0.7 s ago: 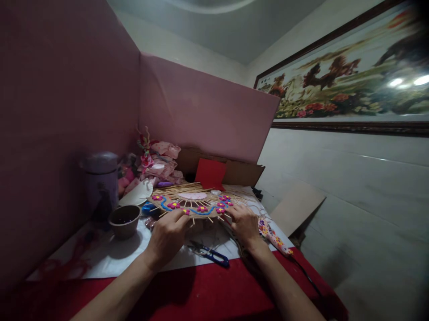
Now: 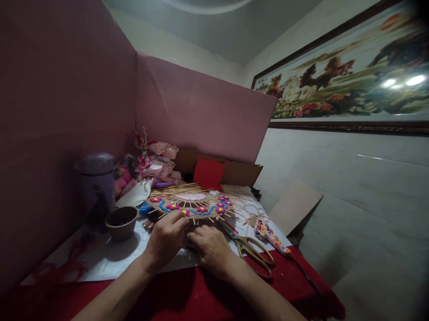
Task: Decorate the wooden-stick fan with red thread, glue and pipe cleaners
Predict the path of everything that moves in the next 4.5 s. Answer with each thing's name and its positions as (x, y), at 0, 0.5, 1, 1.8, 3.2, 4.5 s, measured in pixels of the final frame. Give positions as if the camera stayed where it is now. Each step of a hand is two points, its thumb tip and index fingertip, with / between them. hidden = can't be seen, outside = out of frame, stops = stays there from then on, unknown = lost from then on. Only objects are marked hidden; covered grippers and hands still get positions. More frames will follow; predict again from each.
small brown bowl of beads: (122, 223) (122, 223) (124, 220) (131, 226) (126, 225) (136, 228)
left hand: (185, 222)/(189, 229) (185, 221)/(189, 223) (135, 216)/(123, 202) (138, 229)/(127, 203) (133, 230)/(122, 206) (141, 232)/(131, 209)
right hand: (194, 248)/(188, 242) (208, 239)/(207, 240) (160, 259)/(171, 260) (163, 256)/(162, 257) stops

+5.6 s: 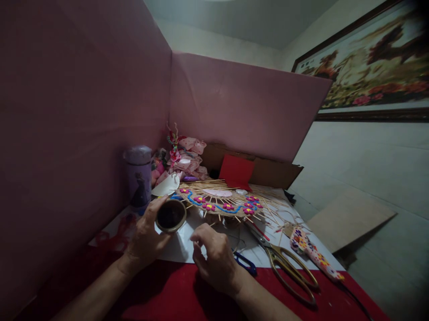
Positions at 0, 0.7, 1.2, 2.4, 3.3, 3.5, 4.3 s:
right hand: (198, 245)/(191, 243) (199, 238)/(194, 243) (197, 237)/(191, 240) (201, 238)/(190, 237) (202, 238)/(191, 232) (200, 236)/(191, 231) (192, 234)/(201, 230)

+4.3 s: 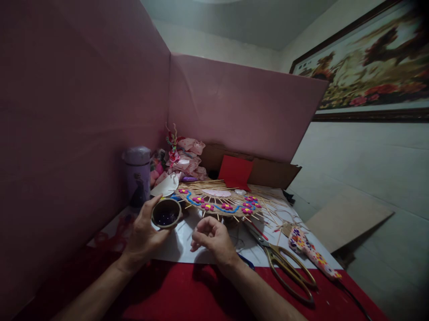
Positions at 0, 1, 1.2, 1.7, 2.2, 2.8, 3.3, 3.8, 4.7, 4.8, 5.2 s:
small brown bowl of beads: (166, 214) (158, 211) (157, 211) (157, 211) (164, 213) (157, 210) (157, 211) (155, 209) (151, 206) stops
left hand: (173, 220)/(162, 196) (166, 215)/(153, 194) (165, 214)/(152, 194) (165, 215)/(152, 194) (171, 219)/(159, 196) (165, 215)/(152, 193) (167, 212)/(154, 196) (164, 210)/(152, 195) (153, 210)/(147, 195) (152, 211)/(147, 195) (174, 213)/(177, 210)
right hand: (191, 234)/(199, 229) (191, 232)/(192, 236) (191, 232)/(191, 232) (191, 237)/(193, 238) (189, 236)/(192, 238) (186, 239)/(187, 240) (187, 236)/(192, 241) (190, 234)/(193, 240) (192, 231)/(192, 248) (191, 234)/(192, 250) (197, 235)/(190, 242)

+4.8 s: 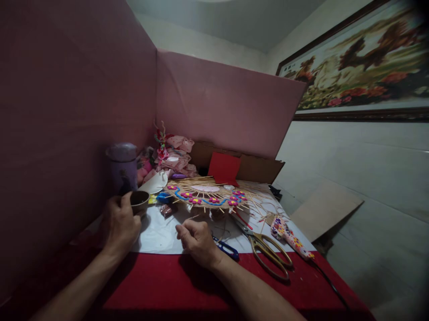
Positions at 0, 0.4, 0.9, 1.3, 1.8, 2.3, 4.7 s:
bunch of colorful pipe cleaners: (161, 146) (161, 146) (161, 146) (161, 146) (161, 146) (161, 146) (170, 126)
left hand: (139, 208)/(134, 193) (161, 208)/(164, 205) (195, 193)/(195, 204) (210, 222)/(209, 234) (223, 239)/(214, 248) (221, 236)/(213, 247) (218, 232)/(220, 226)
right hand: (177, 227)/(179, 242) (183, 227)/(177, 234) (193, 230)/(193, 240) (263, 196)/(261, 199) (248, 217)/(246, 217) (250, 219)/(245, 216) (166, 129)/(167, 132)

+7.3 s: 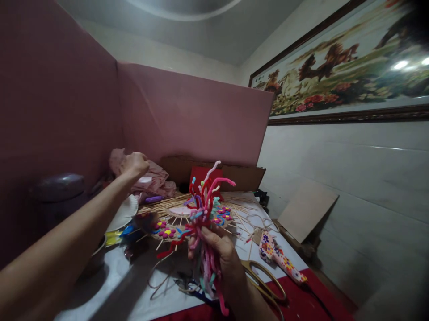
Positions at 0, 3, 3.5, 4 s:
bunch of colorful pipe cleaners: (205, 227) (202, 225) (207, 222) (212, 219)
left hand: (157, 161)/(153, 164) (190, 234)/(187, 241) (182, 232)/(187, 239) (155, 231)/(142, 240)
right hand: (202, 227)/(194, 228) (199, 232)/(191, 227) (175, 272)/(166, 266) (207, 233)/(203, 231)

